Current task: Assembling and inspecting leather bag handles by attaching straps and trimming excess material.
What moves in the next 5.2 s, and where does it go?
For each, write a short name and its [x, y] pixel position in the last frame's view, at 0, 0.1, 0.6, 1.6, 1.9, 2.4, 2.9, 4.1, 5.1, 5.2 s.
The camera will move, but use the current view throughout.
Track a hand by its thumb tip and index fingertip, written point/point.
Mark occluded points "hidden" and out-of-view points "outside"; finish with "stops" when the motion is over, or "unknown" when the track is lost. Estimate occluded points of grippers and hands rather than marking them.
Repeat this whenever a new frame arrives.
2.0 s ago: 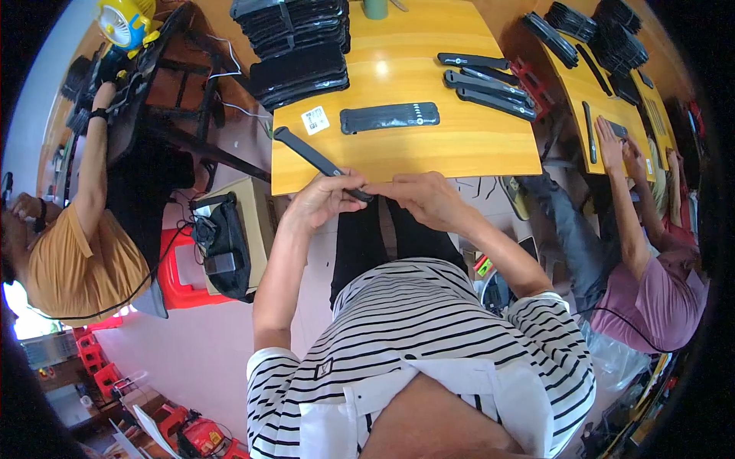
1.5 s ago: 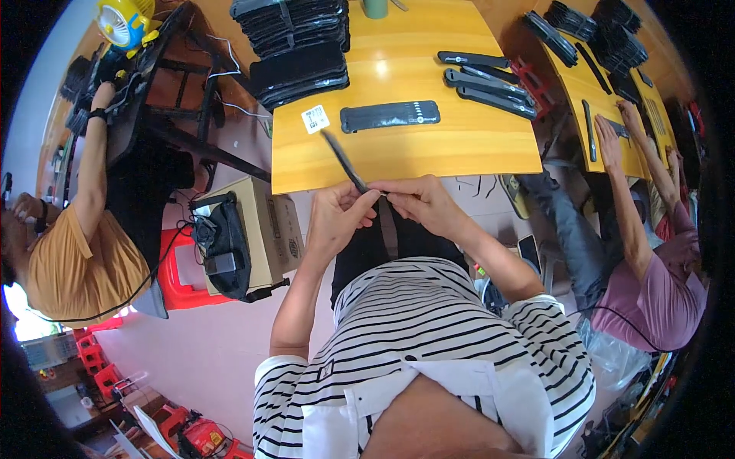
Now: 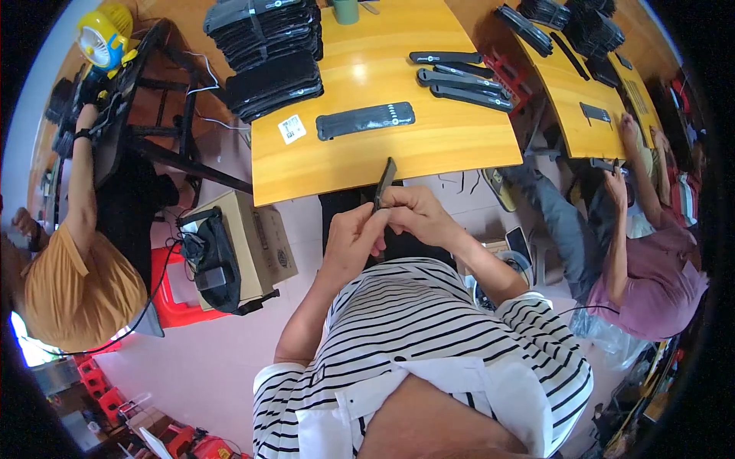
bundle of black straps stuck together: [382, 187] [384, 184] [367, 195] [269, 166] stops
black strap with white logo: hidden hidden [464, 144] [492, 157] [372, 207] [348, 189] [366, 152] [368, 131] stops
yellow-handled pick tool: [448, 189] [459, 183] [503, 162] [522, 185] [401, 246] [445, 222] [440, 141] [427, 120] stops
left hand: [382, 214]/[381, 234] [382, 210]/[380, 231] [309, 217]/[306, 246] [284, 210]/[315, 229] [366, 193]/[393, 213] [354, 179]/[365, 179] [319, 158]/[323, 153] [323, 138]/[319, 142] stops
right hand: [385, 214]/[389, 221] [385, 211]/[389, 218] [520, 120]/[522, 139] [521, 153]/[524, 159] [419, 241]/[417, 234] [408, 194]/[410, 198] [418, 142]/[422, 147] [414, 123]/[420, 129] stops

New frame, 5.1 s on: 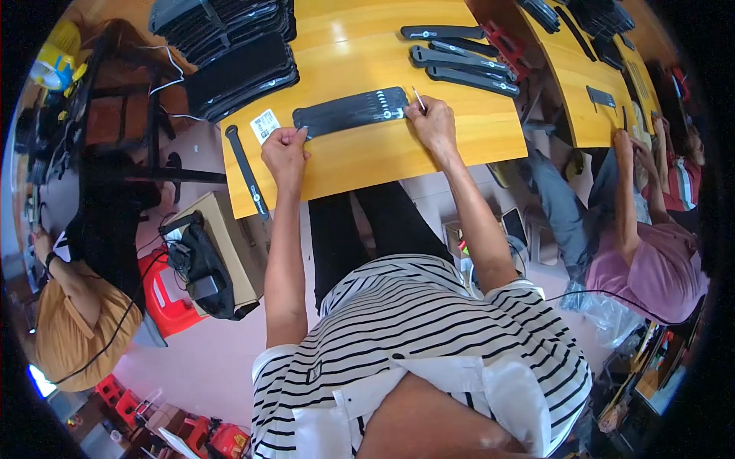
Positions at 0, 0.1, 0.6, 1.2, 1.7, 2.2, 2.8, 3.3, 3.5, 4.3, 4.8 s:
bundle of black straps stuck together: [246, 171] [246, 171] [246, 171] [246, 171] [246, 171] [246, 171] [246, 171] [246, 171] [235, 178] [288, 193] [260, 184]
yellow-handled pick tool: [420, 102] [419, 102] [419, 103] [419, 102] [415, 102] [417, 98] [419, 99] [422, 127] [430, 136] [383, 247] [371, 227]
left hand: [303, 129]/[299, 135] [303, 129]/[300, 135] [304, 131]/[300, 135] [302, 132]/[298, 136] [300, 133]/[291, 135] [365, 123]/[329, 93] [362, 130]/[326, 97] [255, 190]/[232, 188] [253, 201]/[233, 200] [317, 205]/[319, 195] [289, 182]/[305, 172]
right hand: [406, 107]/[413, 113] [406, 107]/[413, 112] [407, 108]/[413, 111] [408, 107]/[414, 112] [407, 107]/[415, 110] [375, 72]/[377, 69] [378, 80]/[378, 76] [427, 126]/[429, 118] [434, 140]/[437, 137] [338, 217]/[347, 230] [364, 190]/[345, 187]

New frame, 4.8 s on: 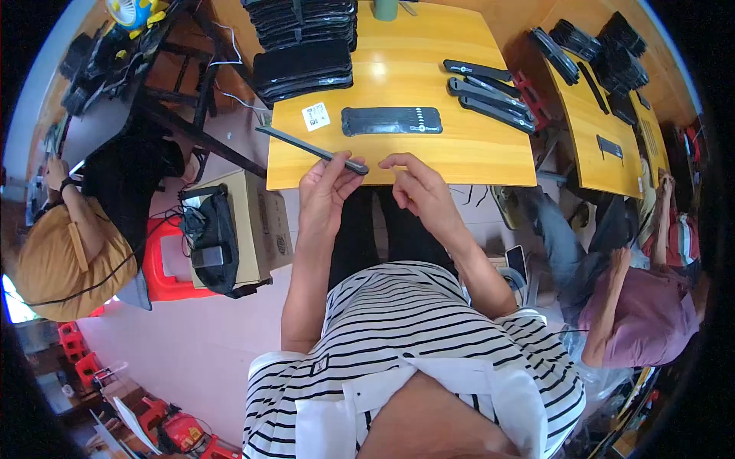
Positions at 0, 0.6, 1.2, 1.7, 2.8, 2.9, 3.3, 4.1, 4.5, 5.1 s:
bundle of black straps stuck together: [312, 149] [318, 139] [316, 147] [323, 159] [327, 143] [331, 135] [338, 137] [344, 154] [347, 157] [353, 159]
yellow-handled pick tool: [398, 211] [389, 175] hidden hidden hidden hidden hidden hidden hidden hidden
left hand: [337, 155]/[350, 153] [351, 146]/[356, 147] [361, 153]/[364, 151] [377, 158]/[373, 153] [381, 159]/[377, 154] [380, 162]/[378, 157] [377, 162]/[380, 164] [382, 188]/[374, 202] [382, 185]/[377, 204] [385, 193]/[377, 214]
right hand: [401, 171]/[385, 168] [399, 180]/[379, 156] [401, 181]/[385, 158] [403, 182]/[390, 158] [404, 177]/[394, 160] [410, 175]/[397, 160] [412, 187]/[392, 170] [403, 194]/[386, 186] [396, 194]/[383, 186] [403, 200]/[389, 185]

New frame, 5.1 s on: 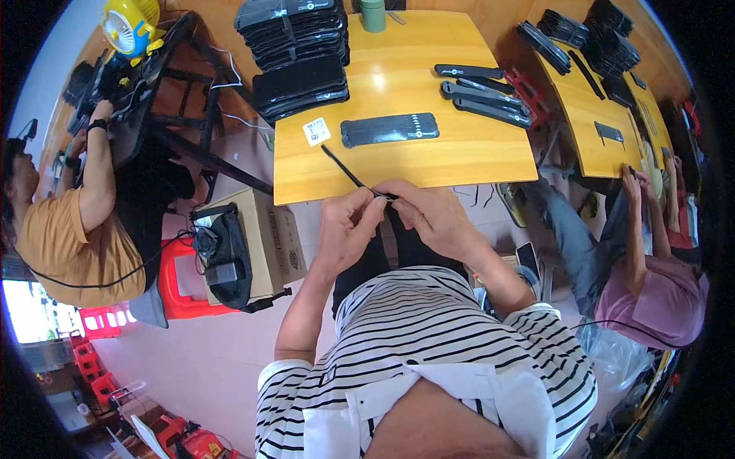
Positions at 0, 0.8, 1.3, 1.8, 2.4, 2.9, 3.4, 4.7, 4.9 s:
bundle of black straps stuck together: [347, 170] [345, 150] [388, 180] [408, 213] [415, 178] [292, 229] [290, 169] stops
black strap with white logo: hidden hidden hidden hidden hidden [567, 138] [488, 135] [390, 177] [386, 152]
yellow-handled pick tool: hidden hidden hidden [427, 242] [430, 238] [564, 168] [551, 190] [472, 195] [461, 176]
left hand: [381, 200]/[375, 222] [384, 189]/[382, 206] [398, 218]/[391, 244] [398, 202]/[392, 234] [407, 203]/[408, 231] [261, 268]/[270, 289] [301, 200]/[322, 203] [355, 182]/[355, 184] [346, 155]/[347, 155]
right hand: [399, 206]/[385, 193] [398, 190]/[381, 183] [403, 223]/[410, 223] [421, 193]/[431, 211] [426, 179]/[425, 200] [595, 125]/[594, 142] [559, 144]/[548, 142] [442, 164]/[445, 167] [437, 145]/[440, 148]

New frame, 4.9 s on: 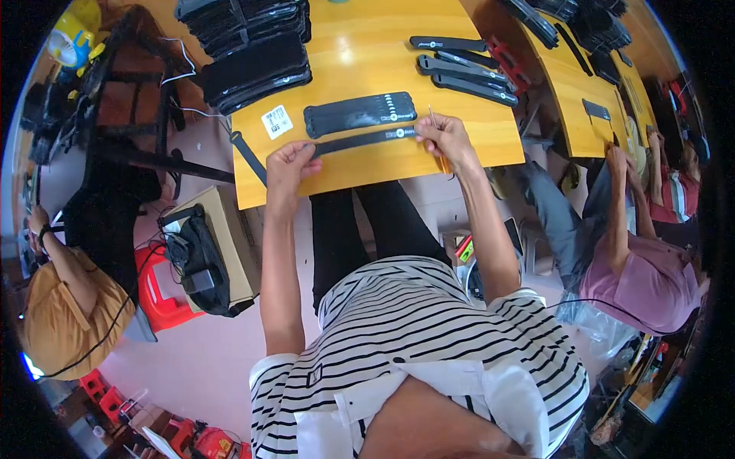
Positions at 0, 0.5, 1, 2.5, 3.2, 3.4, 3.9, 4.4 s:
bundle of black straps stuck together: [254, 164] [254, 164] [254, 164] [254, 164] [254, 164] [254, 164] [254, 175] [269, 184]
black strap with white logo: [358, 140] [363, 127] stops
yellow-handled pick tool: [443, 162] [431, 113] [428, 111] [423, 110] [421, 108] [426, 107] [430, 173] [366, 201]
left hand: [312, 146]/[314, 145] [315, 132]/[311, 136] [315, 132]/[310, 136] [312, 130]/[306, 135] [310, 127]/[301, 133] [304, 125]/[297, 129] [268, 185]/[249, 187] [277, 197]/[271, 196]
right hand: [415, 127]/[419, 130] [414, 118]/[418, 120] [414, 115]/[416, 119] [414, 114]/[415, 118] [414, 111]/[418, 114] [415, 113]/[421, 116] [416, 170]/[419, 172] [360, 208]/[363, 209]

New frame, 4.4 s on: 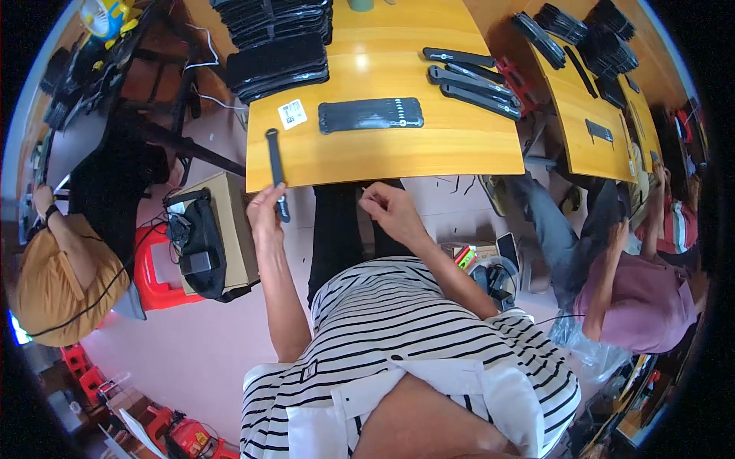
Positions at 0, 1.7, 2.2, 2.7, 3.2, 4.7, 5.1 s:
bundle of black straps stuck together: [277, 172] [261, 172] [277, 172] [271, 188] [266, 192] [278, 174] [284, 158]
yellow-handled pick tool: [367, 195] [336, 183] hidden hidden hidden [372, 197] [371, 206]
left hand: [283, 186]/[278, 185] [301, 165]/[306, 157] [320, 165]/[324, 160] [322, 167]/[322, 161] [320, 170]/[319, 163] [332, 183]/[336, 195] [343, 193]/[334, 201]
right hand: [362, 201]/[364, 203] [346, 192]/[328, 164] [355, 191]/[341, 163] [358, 187]/[342, 162] [360, 186]/[343, 161] [362, 195]/[344, 186] [356, 194]/[340, 186]

